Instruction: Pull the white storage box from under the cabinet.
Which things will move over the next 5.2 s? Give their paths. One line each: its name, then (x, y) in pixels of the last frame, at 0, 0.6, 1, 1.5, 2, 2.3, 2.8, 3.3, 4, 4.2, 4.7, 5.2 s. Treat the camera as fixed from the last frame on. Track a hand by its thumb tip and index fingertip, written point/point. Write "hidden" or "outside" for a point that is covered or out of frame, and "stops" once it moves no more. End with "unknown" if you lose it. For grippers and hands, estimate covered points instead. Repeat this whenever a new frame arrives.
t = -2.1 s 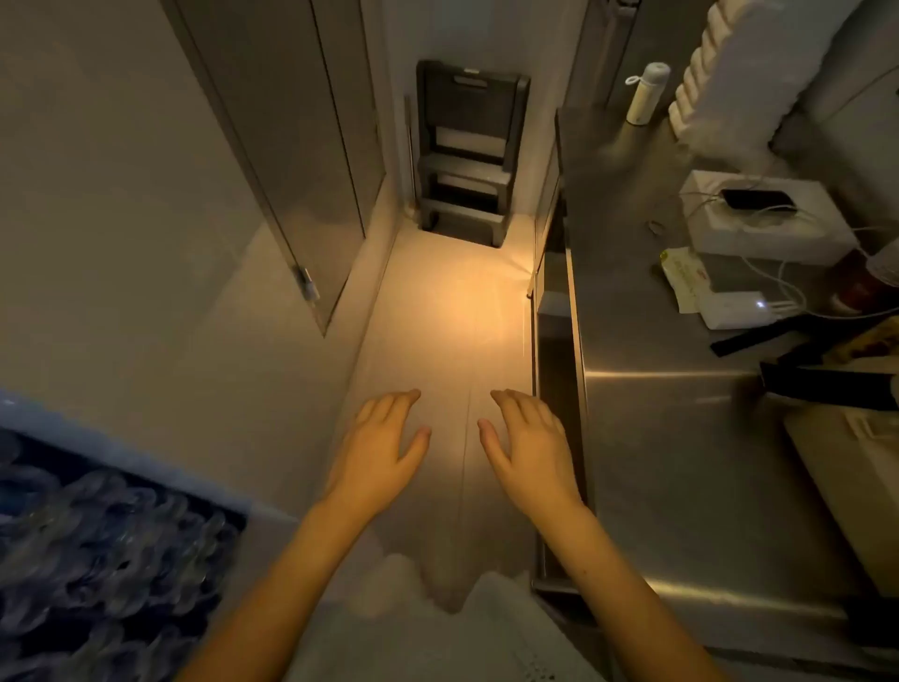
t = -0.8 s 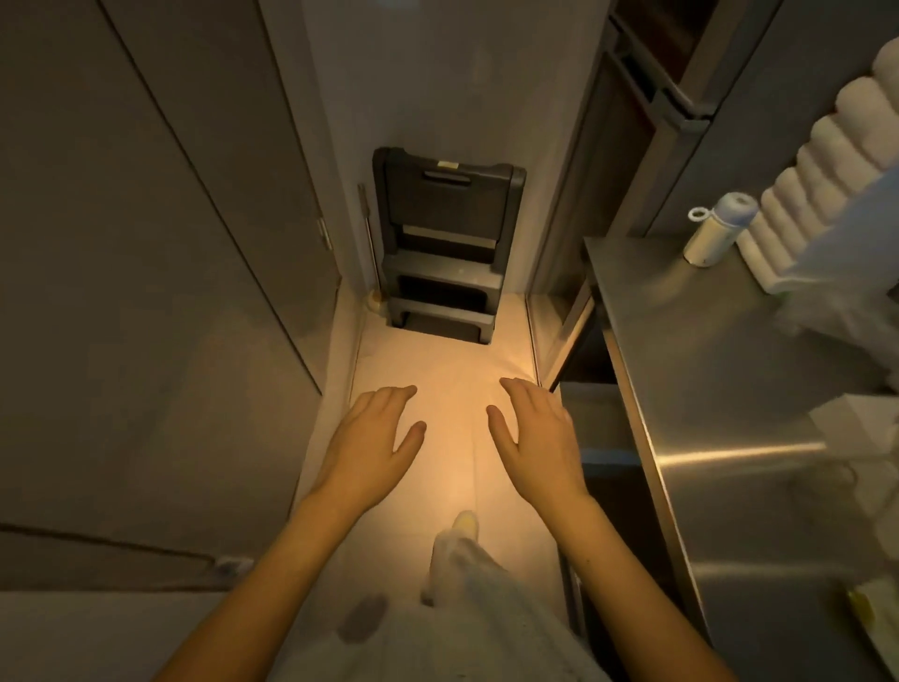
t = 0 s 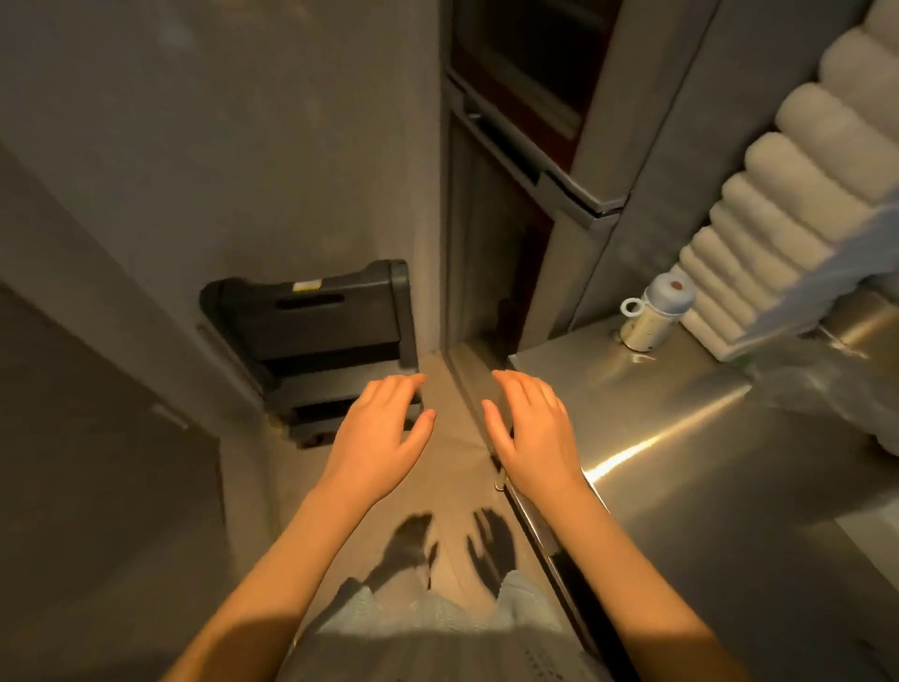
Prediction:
white cardboard storage box: (569, 497) (569, 497) (569, 497) (569, 497) (569, 497) (569, 497) (569, 497) (569, 497) (562, 519) (558, 525) (553, 525) (561, 531)
left hand: (432, 408)/(425, 374) (531, 381)/(556, 361) (515, 524)/(551, 512) (500, 499)/(531, 489) (512, 520)/(530, 513) (517, 523)/(530, 516) (518, 516)/(531, 509) (524, 503)/(537, 494) (516, 522)/(518, 522) (511, 526)/(513, 526) (514, 522)/(519, 520) (523, 506)/(542, 497)
right hand: (489, 402)/(495, 375) (568, 415)/(599, 412) (557, 578)/(598, 583) (535, 540)/(561, 553) (533, 540)/(549, 546) (531, 534)/(548, 537) (526, 526)/(543, 526) (530, 514)/(546, 512) (524, 546)/(528, 548) (518, 550)/(522, 551) (528, 550)/(535, 551) (541, 561)/(557, 552)

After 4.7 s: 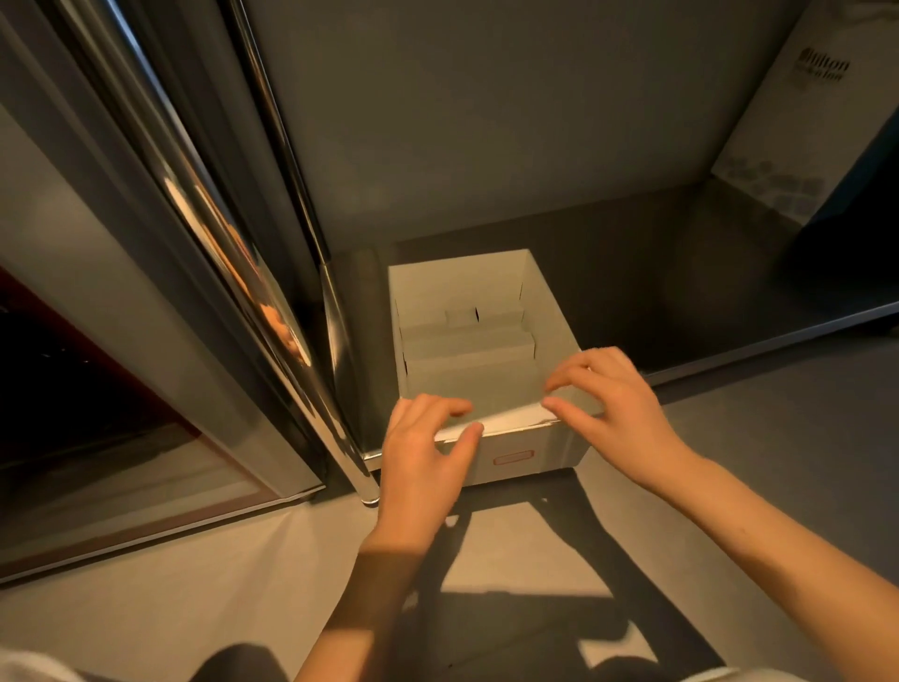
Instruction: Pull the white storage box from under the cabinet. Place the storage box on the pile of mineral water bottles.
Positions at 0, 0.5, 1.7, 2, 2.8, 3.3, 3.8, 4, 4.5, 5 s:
left hand: (477, 423)/(473, 409) (439, 406)/(429, 357) unknown
right hand: (547, 400)/(545, 390) (552, 398)/(538, 361) unknown

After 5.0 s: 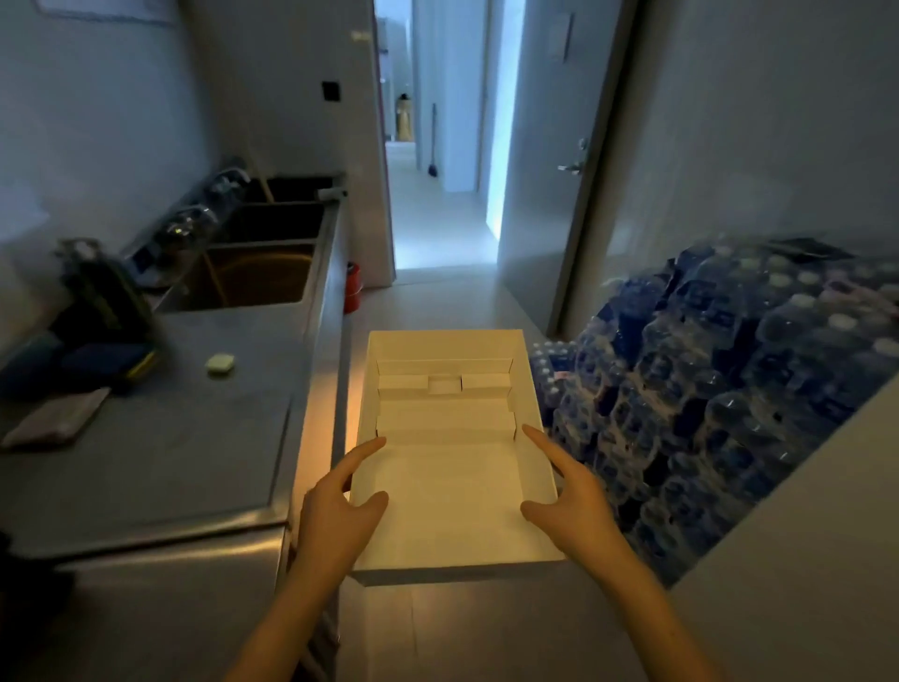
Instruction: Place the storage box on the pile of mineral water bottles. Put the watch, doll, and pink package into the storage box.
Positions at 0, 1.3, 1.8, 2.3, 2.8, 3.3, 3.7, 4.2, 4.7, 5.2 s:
white cardboard storage box: (451, 453) (547, 224) (612, 230) (669, 228) (690, 246) (698, 248) (695, 238) stops
left hand: (383, 496)/(384, 438) (514, 218)/(525, 198) (580, 221)/(596, 201) (637, 219)/(654, 204) (658, 231)/(677, 220) (670, 230)/(687, 221) (669, 221)/(682, 216) (626, 227)/(638, 225) (597, 241)/(605, 248) (606, 237)/(619, 246)
right hand: (524, 509)/(524, 428) (555, 246)/(578, 218) (613, 250)/(643, 223) (669, 244)/(699, 218) (688, 258)/(725, 243) (700, 257)/(735, 246) (703, 238)/(727, 230) (645, 229)/(659, 229) (612, 248)/(624, 256) (614, 250)/(629, 259)

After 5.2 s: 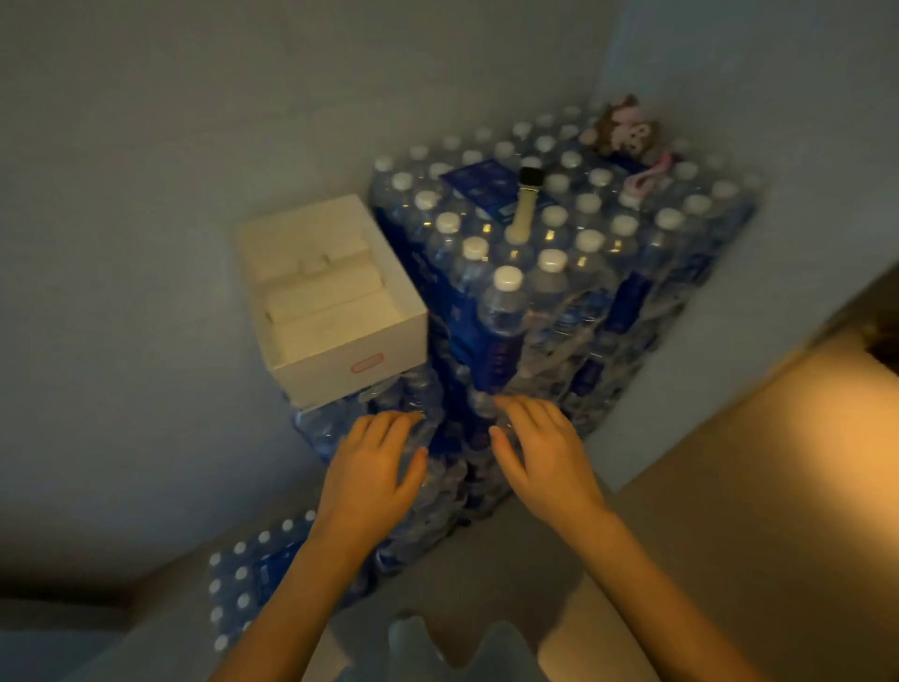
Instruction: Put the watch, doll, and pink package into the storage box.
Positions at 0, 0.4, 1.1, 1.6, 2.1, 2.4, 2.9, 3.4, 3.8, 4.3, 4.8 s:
smartwatch with cream strap: (527, 197) (527, 197) (527, 197) (527, 197) (527, 197) (520, 182) (535, 175) (528, 190) (465, 251) (205, 472) (169, 339)
brown plush doll with pink strap: (624, 132) (624, 132) (624, 132) (624, 132) (624, 132) (598, 133) (600, 118) (581, 134) (541, 165) (355, 287) (236, 207)
left hand: (424, 445)/(417, 420) (675, 486)/(653, 450) (708, 219)/(692, 198) (612, 148)/(587, 139) (546, 192)/(495, 175) (534, 190)/(506, 183) (538, 173)/(525, 173) (535, 195)/(521, 192) (472, 260)/(458, 257) (222, 481)/(194, 480) (180, 349)/(160, 342)
right hand: (493, 427)/(495, 400) (719, 459)/(708, 429) (723, 206)/(711, 189) (659, 126)/(645, 110) (615, 127)/(623, 82) (603, 146)/(617, 85) (602, 130)/(610, 77) (577, 160)/(577, 98) (526, 202)/(519, 128) (346, 325)/(333, 234) (249, 247)/(242, 169)

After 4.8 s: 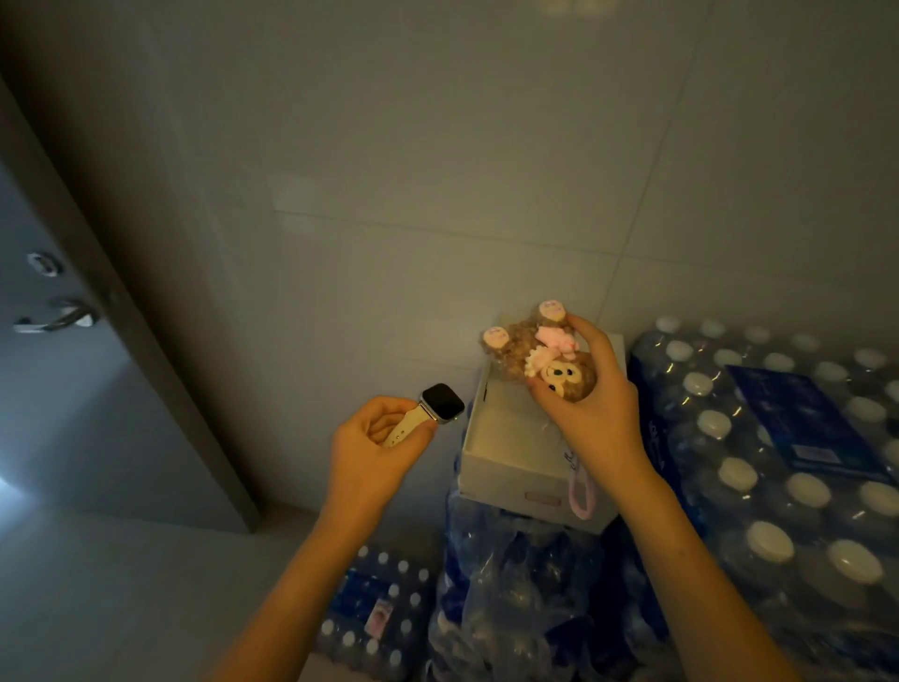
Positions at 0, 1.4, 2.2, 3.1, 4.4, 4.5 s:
white cardboard storage box: (531, 436) (531, 436) (531, 436) (531, 436) (549, 414) (551, 415)
smartwatch with cream strap: (428, 411) (476, 352) (541, 349) (535, 380) (542, 392) (542, 392)
brown plush doll with pink strap: (545, 354) (514, 395) (521, 374) stops
left hand: (430, 422)/(422, 409) (474, 362)/(470, 353) (543, 361)/(535, 349) (498, 397)/(487, 359) (509, 408)/(497, 358) (499, 408)/(495, 356)
right hand: (528, 376)/(562, 315) (523, 422)/(525, 378) (555, 359)/(548, 362) (545, 378)/(545, 377) (594, 432)/(598, 392) (602, 437)/(602, 388)

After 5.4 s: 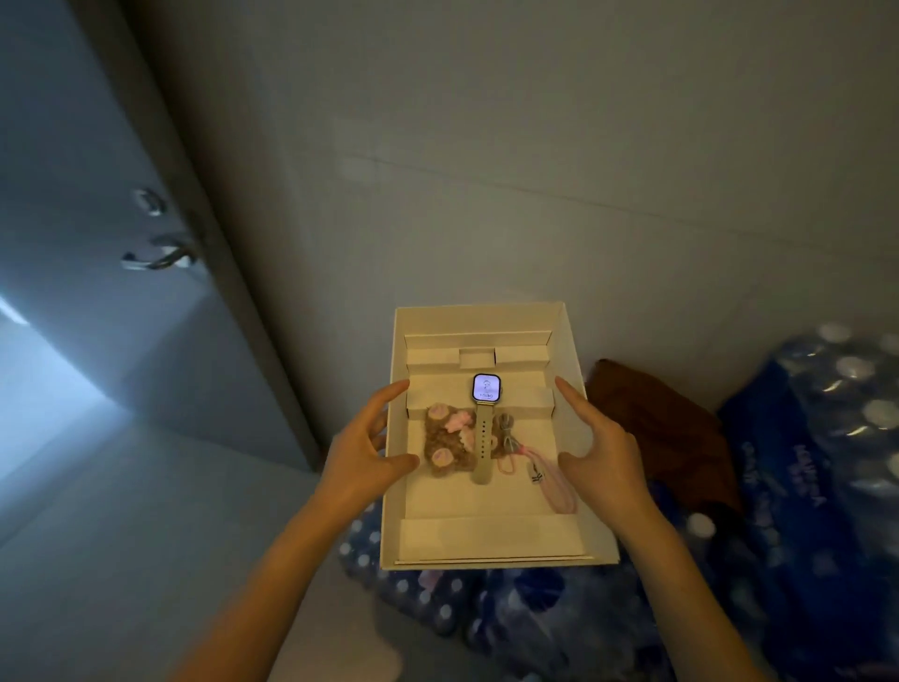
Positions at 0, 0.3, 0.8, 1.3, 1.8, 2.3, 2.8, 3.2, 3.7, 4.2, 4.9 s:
white cardboard storage box: (492, 436) (278, 547) (90, 568) (116, 431) (134, 450) (51, 662) outside outside outside outside outside
smartwatch with cream strap: (485, 411) (265, 525) (76, 546) (116, 411) (152, 433) (77, 654) outside outside outside outside outside
brown plush doll with pink strap: (462, 437) (212, 571) (18, 585) (67, 426) (110, 424) (52, 618) (221, 677) outside outside outside (335, 679)
left hand: (420, 462)/(410, 386) (189, 594)/(171, 507) outside (42, 456)/(49, 403) (94, 418)/(158, 385) (90, 579)/(132, 561) (234, 647)/(268, 644) (322, 672)/(349, 680) (340, 668)/(365, 676) (344, 665)/(369, 669) (350, 659)/(365, 661)
right hand: (561, 455)/(563, 379) (360, 539)/(354, 461) (171, 539)/(162, 479) (177, 436)/(190, 388) (146, 507)/(197, 475) outside outside outside outside outside outside

